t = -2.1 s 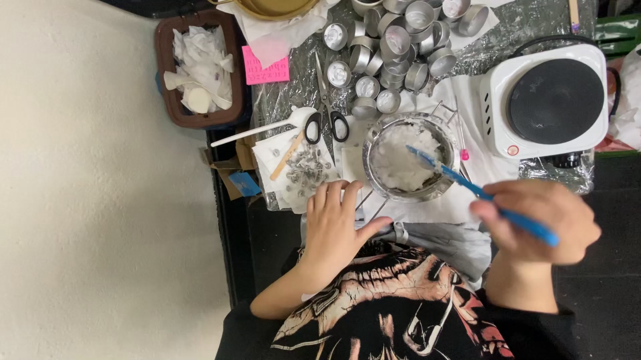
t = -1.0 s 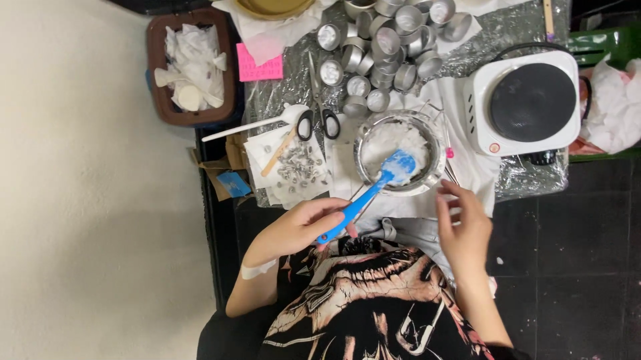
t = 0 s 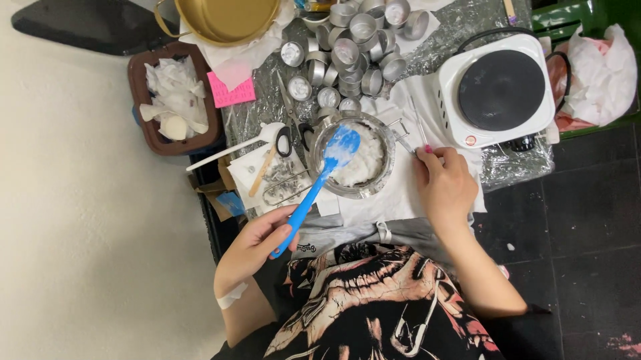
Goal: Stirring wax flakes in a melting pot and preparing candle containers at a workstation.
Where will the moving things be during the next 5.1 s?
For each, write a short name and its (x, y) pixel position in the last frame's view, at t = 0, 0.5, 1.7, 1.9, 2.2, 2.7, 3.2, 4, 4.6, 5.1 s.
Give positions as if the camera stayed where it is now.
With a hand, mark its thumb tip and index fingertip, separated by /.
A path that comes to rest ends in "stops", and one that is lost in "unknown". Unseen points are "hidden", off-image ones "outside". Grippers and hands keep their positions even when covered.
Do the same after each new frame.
blue silicone spatula: (317, 186) (326, 180) (322, 196) (323, 195) (326, 189) (320, 189) (325, 185) (331, 192) stops
thin flat metal scraper: (409, 148) (419, 178) (361, 151) (372, 153) (352, 186) (373, 161) (348, 182) (370, 161) (347, 195) (362, 163)
left hand: (289, 228)/(305, 209) (307, 230)/(314, 216) (309, 241)/(308, 220) (308, 241)/(308, 222) (308, 233)/(319, 224) (304, 231)/(314, 225) (305, 224)/(321, 219) (300, 220)/(306, 240) (321, 220)/(323, 239) (320, 227)/(323, 245)
right hand: (418, 160)/(422, 151) (432, 182)/(435, 180) (374, 165)/(378, 165) (383, 166)/(391, 168) (364, 195)/(368, 194) (382, 171)/(389, 172) (359, 189)/(364, 194) (381, 170)/(384, 167) (363, 203)/(364, 198) (380, 172)/(379, 167)

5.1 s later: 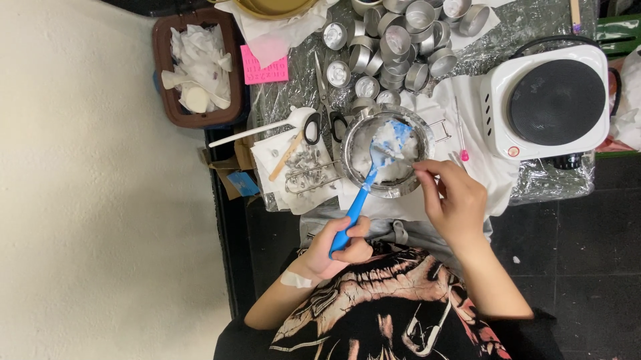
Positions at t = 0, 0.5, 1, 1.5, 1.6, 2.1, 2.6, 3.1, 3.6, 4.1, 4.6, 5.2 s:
blue silicone spatula: (367, 186) (373, 188) (369, 194) (357, 199) (356, 194) (353, 193) (361, 179) (377, 177) (381, 177) (387, 189) (377, 196) (367, 199)
thin flat metal scraper: (399, 158) (400, 164) (389, 173) (410, 157) (398, 172) (404, 153) (382, 198) (397, 170) (403, 169) (408, 162) (407, 157) (417, 148)
left hand: (348, 218)/(348, 237) (354, 227)/(353, 248) (350, 231)/(347, 252) (337, 233)/(335, 255) (337, 231)/(334, 251) (331, 228)/(327, 249) (341, 212)/(342, 234) (360, 213)/(357, 236) (365, 215)/(365, 237) (370, 230)/(363, 250) (360, 235)/(354, 254) (348, 236)/(341, 257)
right hand: (420, 170)/(419, 165) (423, 173)/(421, 168) (410, 180)/(409, 177) (425, 168)/(426, 162) (414, 181)/(416, 176) (424, 166)/(424, 162) (402, 206)/(402, 201) (415, 180)/(414, 176) (421, 177)/(420, 174) (428, 170)/(427, 169) (428, 166)/(428, 164) (438, 160)/(439, 156)

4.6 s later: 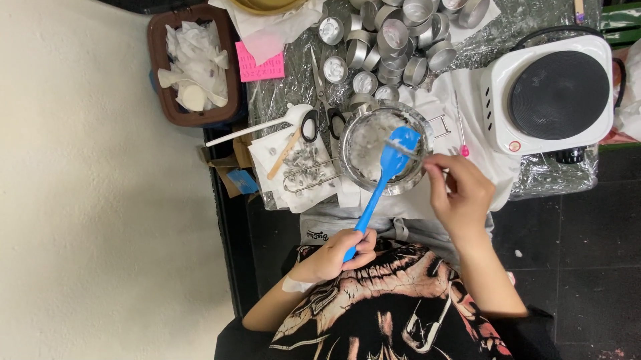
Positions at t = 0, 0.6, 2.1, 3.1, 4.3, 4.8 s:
blue silicone spatula: (378, 192) (368, 195) (347, 167) (354, 164) (358, 169) (385, 169)
thin flat metal scraper: (409, 152) (419, 143) (450, 162) (426, 165) (455, 169) (402, 173)
left hand: (360, 231)/(354, 251) (348, 233)/(342, 254) (335, 204)/(335, 223) (343, 206)/(344, 223) (353, 212)/(349, 215) (375, 214)/(366, 217)
right hand: (430, 162)/(429, 160) (439, 156)/(441, 152) (471, 174)/(476, 170) (447, 175)/(448, 172) (481, 180)/(479, 176) (424, 185)/(424, 177)

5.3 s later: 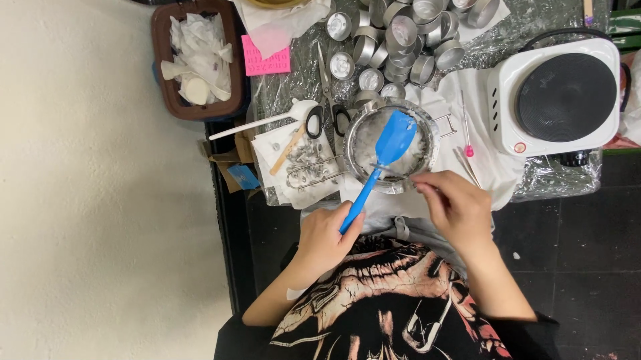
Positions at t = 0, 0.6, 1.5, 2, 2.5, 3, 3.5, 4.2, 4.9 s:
blue silicone spatula: (376, 173) (372, 175) (379, 177) (377, 181) (359, 177) (389, 210) (416, 187) stops
thin flat metal scraper: (401, 175) (391, 184) (399, 182) (411, 153) (433, 145) (456, 149) (488, 145) (437, 109) (441, 138)
left hand: (364, 215)/(354, 219) (358, 215)/(349, 219) (366, 219)/(360, 223) (360, 221)/(354, 222) (344, 218)/(341, 228) (359, 237)/(357, 264) (397, 208)/(403, 229) (377, 239)/(378, 229) (336, 182)/(326, 159)
right hand: (420, 183)/(418, 177) (415, 193)/(411, 188) (418, 189)/(417, 183) (434, 168)/(433, 162) (454, 158)/(453, 154) (483, 162)/(476, 158) (507, 163)/(504, 156) (462, 114)/(457, 106) (469, 152)/(462, 142)

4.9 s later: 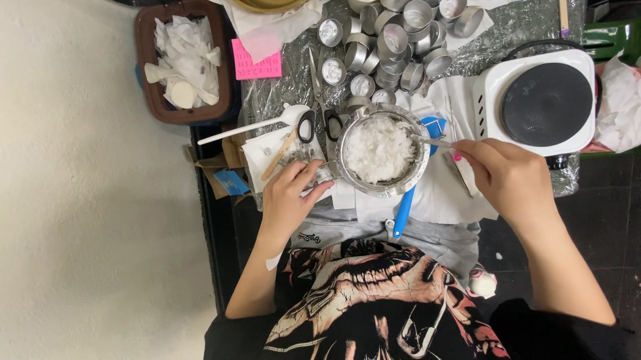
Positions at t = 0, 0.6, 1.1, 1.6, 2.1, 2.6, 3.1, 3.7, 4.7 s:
thin flat metal scraper: (436, 142) (438, 151) (431, 176) (432, 165) (434, 149) (426, 171) (422, 181) (424, 179) (415, 171)
left hand: (332, 186)/(321, 163) (334, 190)/(324, 168) (336, 190)/(324, 169) (339, 197)/(325, 177) (338, 195)/(327, 174) (341, 196)/(328, 177) (348, 203)/(337, 182) (359, 210)/(346, 191) (362, 212)/(349, 193)
right hand: (463, 155)/(457, 145) (488, 174)/(460, 150) (484, 204)/(452, 177) (452, 179)/(453, 173) (459, 159)/(456, 153) (450, 181)/(446, 176) (445, 194)/(442, 187) (447, 197)/(443, 188) (436, 187)/(434, 183)

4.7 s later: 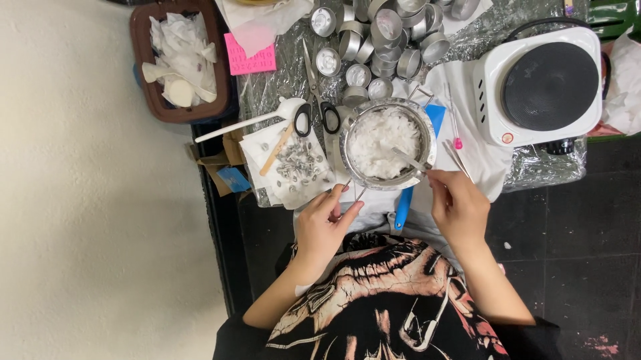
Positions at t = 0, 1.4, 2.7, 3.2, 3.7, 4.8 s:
steel melting pot with wax flakes: (388, 143) (393, 144) (396, 147) (400, 151) (403, 151) (393, 143)
thin flat metal scraper: (413, 162) (452, 187) (449, 134) (445, 150) (436, 175) (417, 173)
right hand: (434, 178)/(432, 174) (481, 198)/(481, 193) (476, 147)/(475, 139) (469, 160)/(462, 153) (457, 189)/(455, 184) (435, 189)/(438, 183)

